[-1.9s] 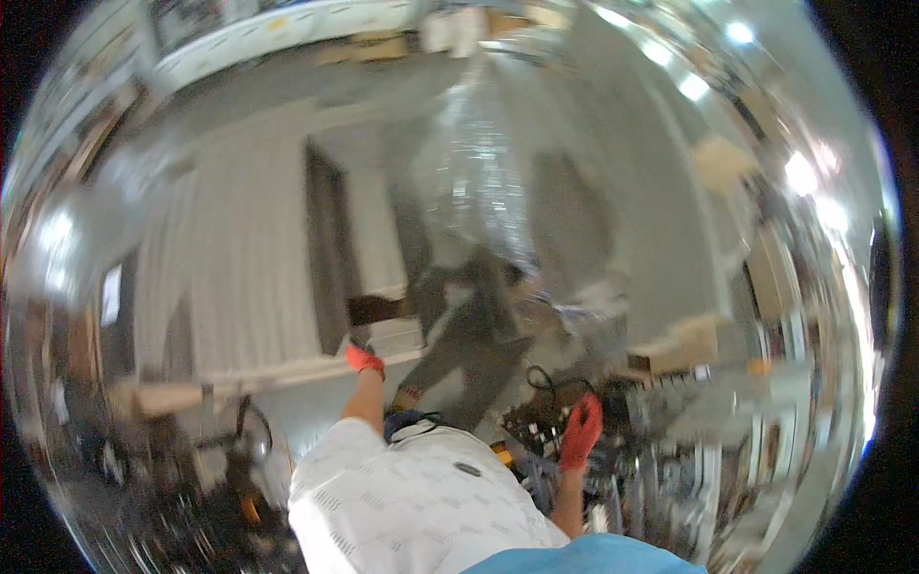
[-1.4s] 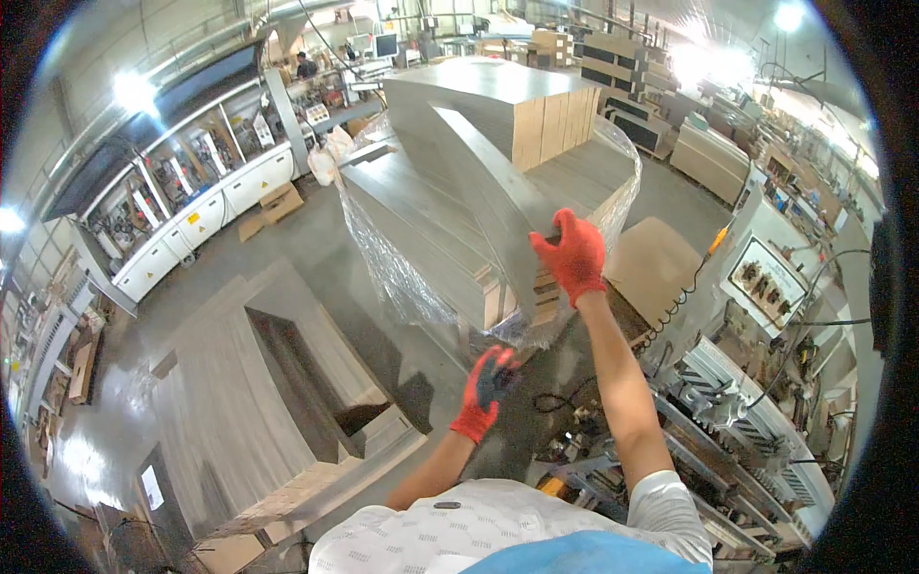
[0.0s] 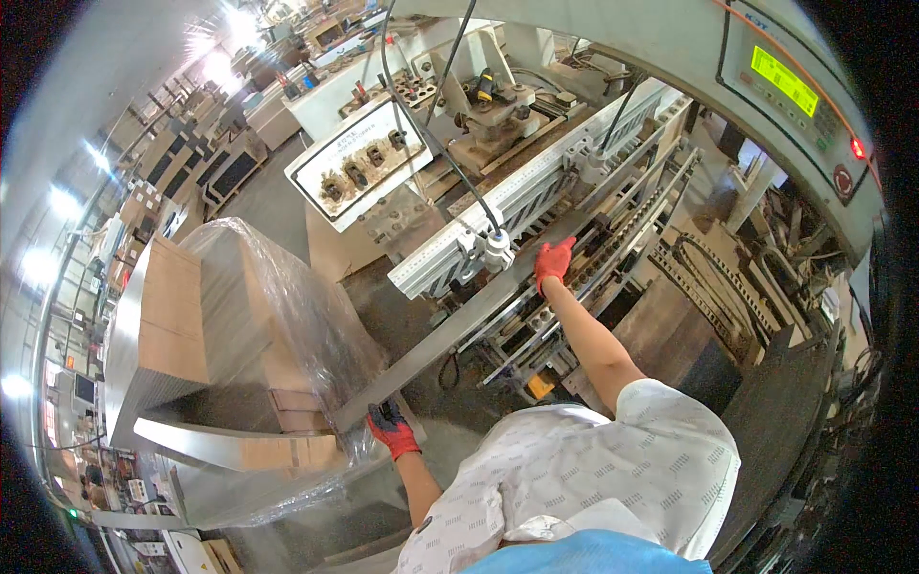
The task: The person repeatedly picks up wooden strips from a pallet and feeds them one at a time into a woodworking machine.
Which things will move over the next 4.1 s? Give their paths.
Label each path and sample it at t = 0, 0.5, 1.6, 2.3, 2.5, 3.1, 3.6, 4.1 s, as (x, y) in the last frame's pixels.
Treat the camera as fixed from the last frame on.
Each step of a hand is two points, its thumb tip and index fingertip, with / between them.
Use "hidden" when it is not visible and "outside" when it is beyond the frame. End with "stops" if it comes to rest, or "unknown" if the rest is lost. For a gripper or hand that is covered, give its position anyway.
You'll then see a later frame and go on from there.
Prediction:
long grey wood-grain strip: (478, 310) (472, 293) (473, 292) (469, 296) (468, 297) (461, 296) (448, 328) (439, 503)
left hand: (380, 409)/(379, 403) (381, 397)/(369, 393) (404, 355)/(410, 354) (420, 345)/(421, 346) (421, 347)/(422, 348) (427, 345)/(416, 337) (433, 371)/(421, 371) (418, 529)/(416, 518)
right hand: (548, 242)/(575, 235) (535, 244)/(547, 237) (537, 267)/(547, 239) (540, 276)/(546, 241) (541, 276)/(547, 242) (531, 276)/(538, 243) (527, 256)/(536, 232) (494, 366)/(484, 367)

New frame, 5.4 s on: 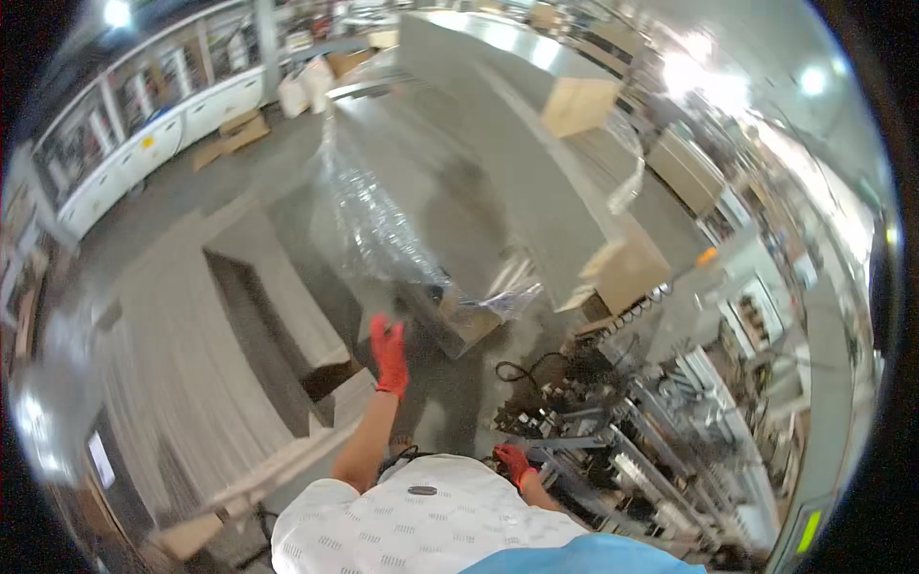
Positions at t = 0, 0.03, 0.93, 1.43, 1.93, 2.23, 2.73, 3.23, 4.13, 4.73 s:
long grey wood-grain strip: (553, 143) (553, 143) (627, 258) (708, 406) (653, 414) (659, 405) (666, 403) (655, 403) (659, 400) (668, 403)
left hand: (399, 326)/(385, 317) (429, 318)/(413, 303) (649, 407)/(671, 404) (667, 348)/(687, 344) (583, 364)/(601, 352) (591, 356)/(604, 340) (598, 355)/(611, 340) (600, 349)/(609, 337) (600, 341)/(599, 351) (615, 364)/(613, 363)
right hand: (498, 451)/(494, 449) (499, 451)/(496, 447) (611, 415)/(622, 387) (695, 531)/(700, 515) (672, 460)/(674, 463) (671, 449)/(675, 460) (671, 447)/(678, 453) (673, 445)/(681, 451) (674, 464)/(678, 465) (674, 467)/(670, 468)

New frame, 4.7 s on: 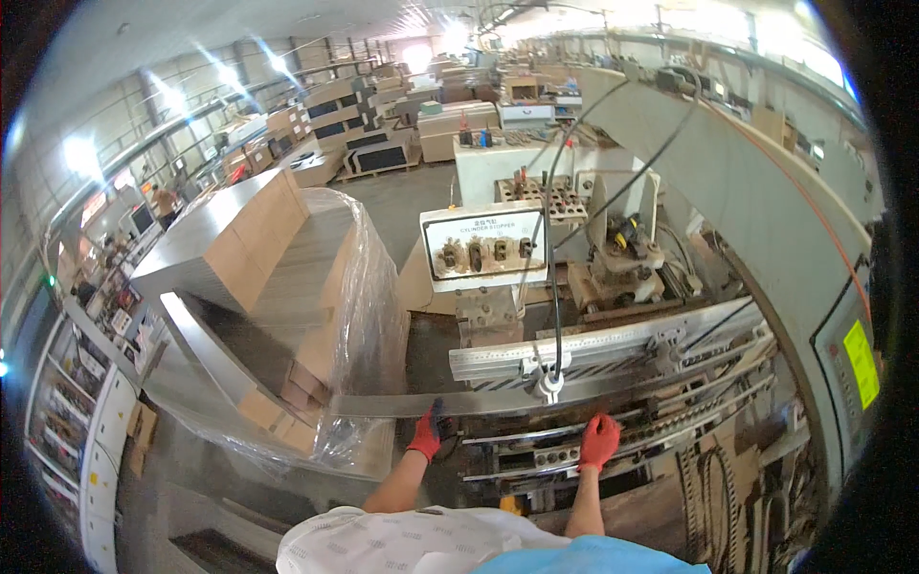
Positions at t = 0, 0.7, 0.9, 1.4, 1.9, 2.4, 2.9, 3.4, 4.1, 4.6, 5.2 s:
long grey wood-grain strip: (505, 400) (460, 399) (467, 397) (374, 512) outside (224, 572) hidden hidden hidden hidden hidden
long grey wood-grain strip: (201, 349) (201, 349) (201, 349) (201, 349) (201, 349) (201, 349) (201, 349) (217, 345) (421, 450) (501, 437) (510, 400)
left hand: (441, 406)/(445, 403) (428, 396)/(436, 399) (434, 396)/(443, 398) (340, 518)/(348, 511) (282, 556)/(283, 565) outside (262, 452)/(216, 428) (276, 386)/(279, 378) (305, 449)/(305, 420) (416, 450)/(419, 429) (415, 407)/(419, 393)
right hand: (599, 419)/(598, 421) (584, 412)/(586, 419) (589, 408)/(594, 414) (518, 447)/(526, 428) (322, 567)/(317, 559) (399, 558)/(397, 554) (398, 545)/(395, 538) (406, 511)/(400, 500) (617, 435)/(592, 408) (618, 424)/(627, 422) (579, 399)/(587, 398)

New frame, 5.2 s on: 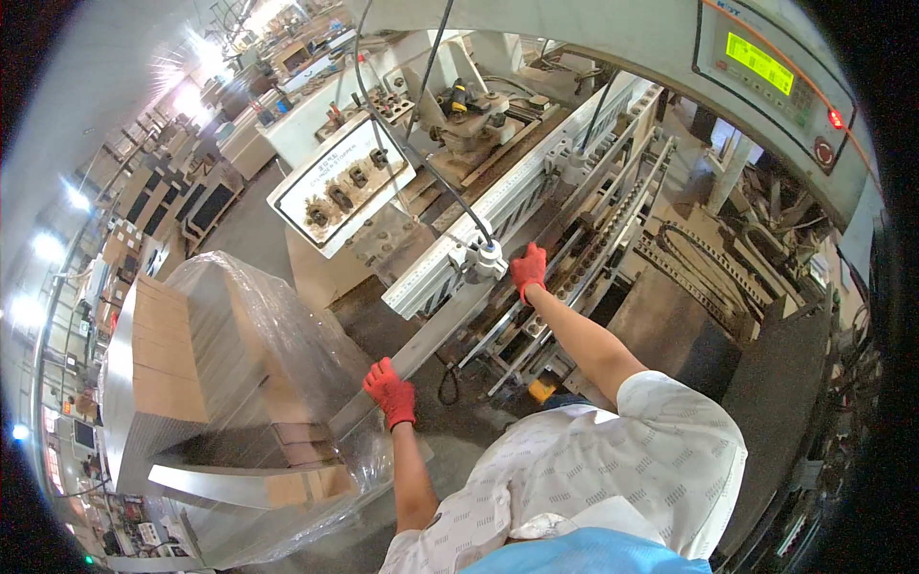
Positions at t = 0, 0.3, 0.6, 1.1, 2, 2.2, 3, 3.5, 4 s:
long grey wood-grain strip: (462, 306) (456, 312) (433, 333) (457, 313) (455, 310) (456, 311) (428, 341) (456, 519) outside
left hand: (396, 378)/(387, 364) (395, 379)/(386, 367) (393, 374)/(387, 362) (463, 378)/(438, 370) (421, 345)/(431, 348) (416, 345)/(427, 348) (408, 360)/(414, 355) (440, 546)/(438, 534) outside
right hand: (516, 260)/(523, 254) (517, 262)/(521, 256) (523, 259)/(527, 253) (529, 262)/(534, 250) (532, 265)/(530, 243) (530, 267)/(528, 244) (520, 227)/(530, 201) (509, 395)/(500, 390) outside

